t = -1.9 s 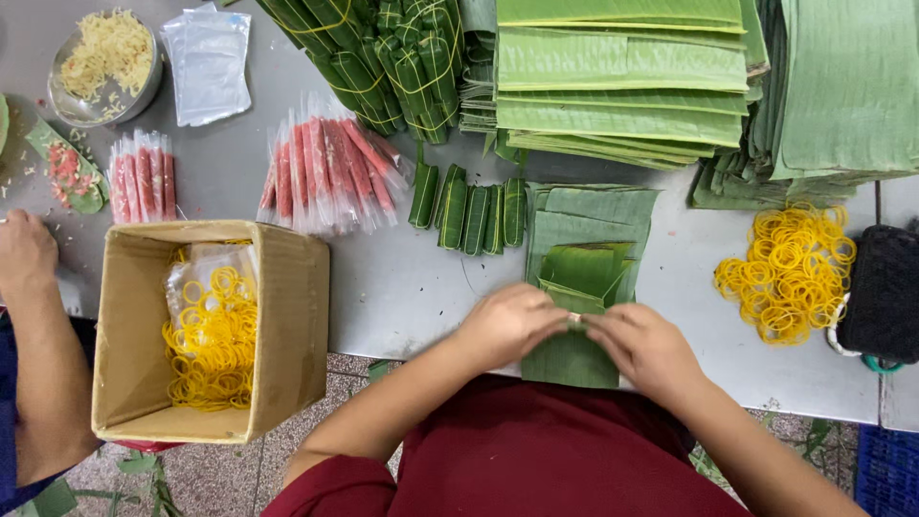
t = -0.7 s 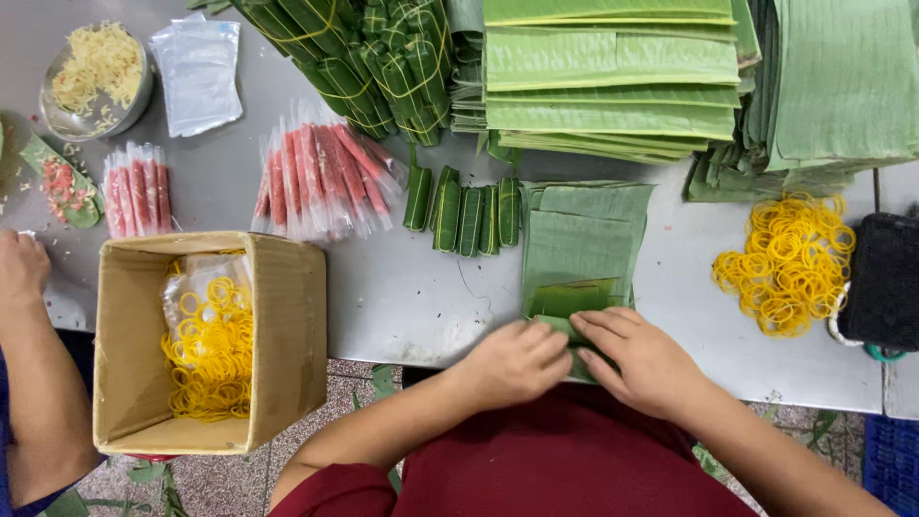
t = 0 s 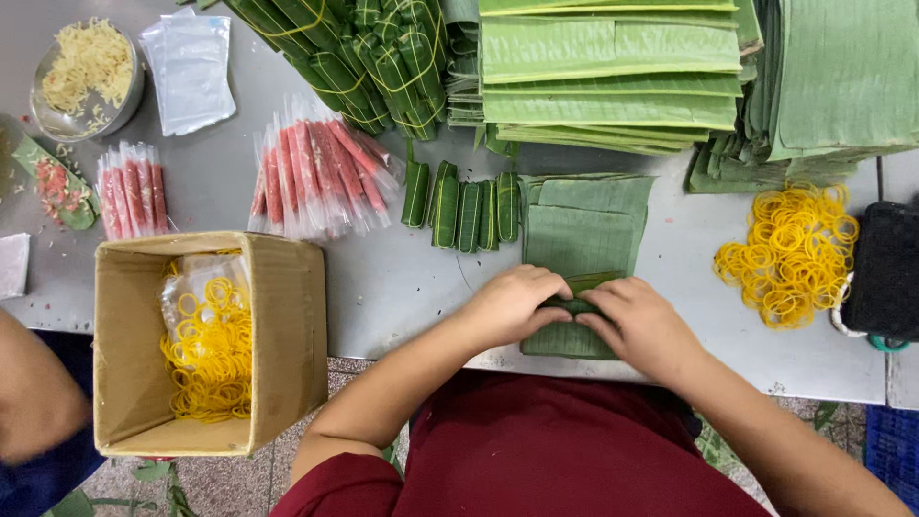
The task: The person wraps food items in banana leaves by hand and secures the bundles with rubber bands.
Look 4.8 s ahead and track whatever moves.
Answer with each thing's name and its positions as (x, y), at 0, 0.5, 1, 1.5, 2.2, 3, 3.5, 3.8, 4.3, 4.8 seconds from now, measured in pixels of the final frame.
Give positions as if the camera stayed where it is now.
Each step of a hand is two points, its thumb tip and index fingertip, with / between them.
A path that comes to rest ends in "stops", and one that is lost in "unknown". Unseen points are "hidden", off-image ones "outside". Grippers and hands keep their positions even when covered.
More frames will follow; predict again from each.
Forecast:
banana leaf wrapped roll: (573, 303) (574, 275) (568, 255) (557, 294) (579, 298) (600, 312) (632, 349) (628, 328) (608, 331) (597, 312)
left hand: (567, 319)/(564, 298) (565, 290)/(567, 266) (565, 270)/(562, 229) (581, 304)/(576, 275) (581, 347)/(579, 254) (595, 372)/(592, 279) (605, 381)/(643, 303) (611, 368)/(628, 286) (596, 380)/(610, 282) (596, 363)/(604, 255)
right hand: (582, 323)/(584, 296) (587, 293)/(582, 266) (592, 274)/(594, 234) (578, 338)/(576, 286) (579, 347)/(573, 283) (612, 327)/(606, 291) (651, 311)/(635, 304) (701, 269)/(697, 255) (839, 257)/(839, 253) (631, 303)/(632, 292)

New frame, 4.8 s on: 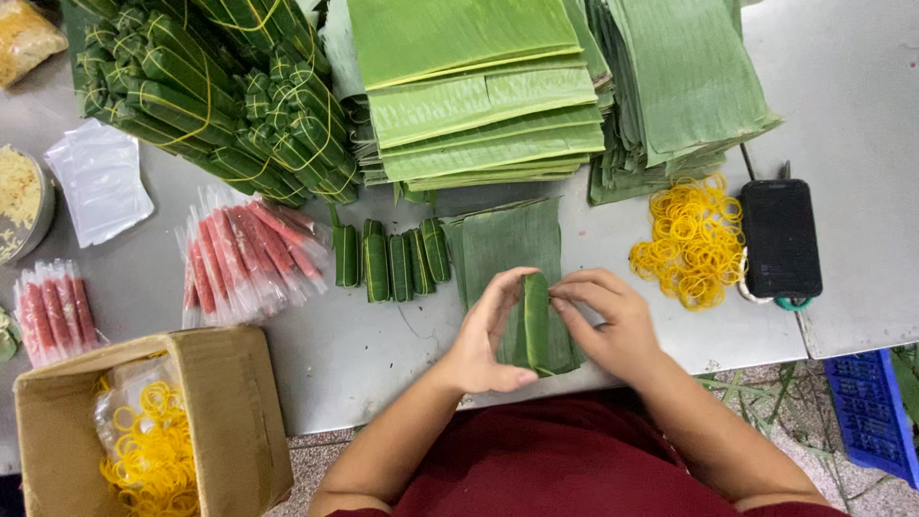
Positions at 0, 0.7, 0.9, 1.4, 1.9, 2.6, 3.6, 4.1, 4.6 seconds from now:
banana leaf wrapped roll: (534, 322) (497, 313) (436, 290) (513, 327) (475, 379) (426, 243) (412, 259) stops
yellow rubber band: (540, 359) (492, 323) (483, 329) (534, 342) (474, 377) hidden hidden hidden hidden
bright green banana leaf sheet: (464, 34) (464, 34) (464, 34) (464, 34) (464, 34) (464, 34) outside (465, 17) (466, 25)
pale green banana leaf sheet: (481, 101) (481, 101) (481, 101) (481, 101) (481, 101) (481, 101) (481, 101) (465, 93) (456, 112)
left hand: (540, 373)/(530, 266) (499, 374)/(503, 268) (458, 345)/(458, 263) (529, 363)/(484, 279) (470, 438)/(479, 325) (405, 254)/(338, 226) (487, 124)/(453, 41) (437, 157)/(444, 123) (437, 209)/(440, 152)
right hand: (568, 305)/(566, 295) (513, 372)/(519, 365) (520, 393)/(522, 373) (539, 350)/(511, 316) (521, 321)/(505, 333) (419, 259)/(432, 220) (476, 26)/outside (473, 72)/(495, 63) (471, 90)/(481, 78)

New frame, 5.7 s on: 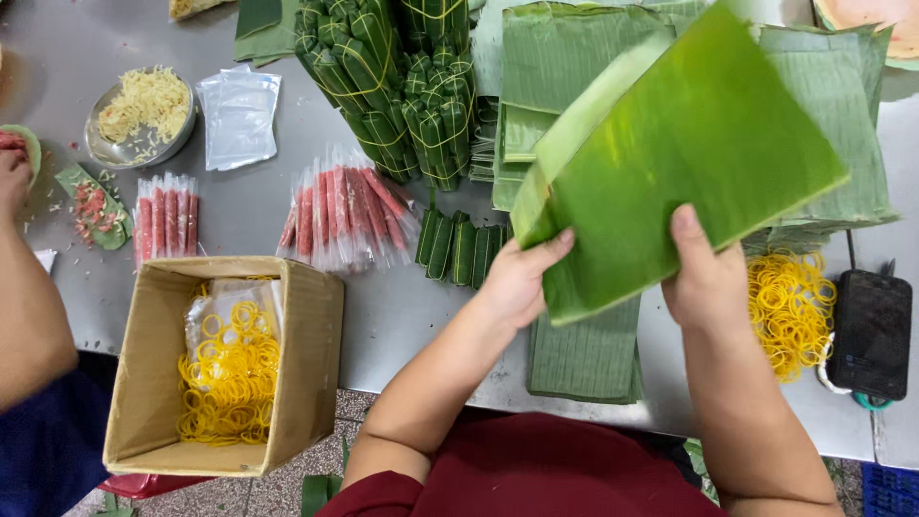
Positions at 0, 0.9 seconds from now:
bright green banana leaf sheet: (686, 165) (813, 210)
pale green banana leaf sheet: (582, 136) (426, 214)
left hand: (569, 243)/(578, 213) (427, 206)/(457, 194)
right hand: (693, 212)/(690, 171) (758, 295)/(736, 334)

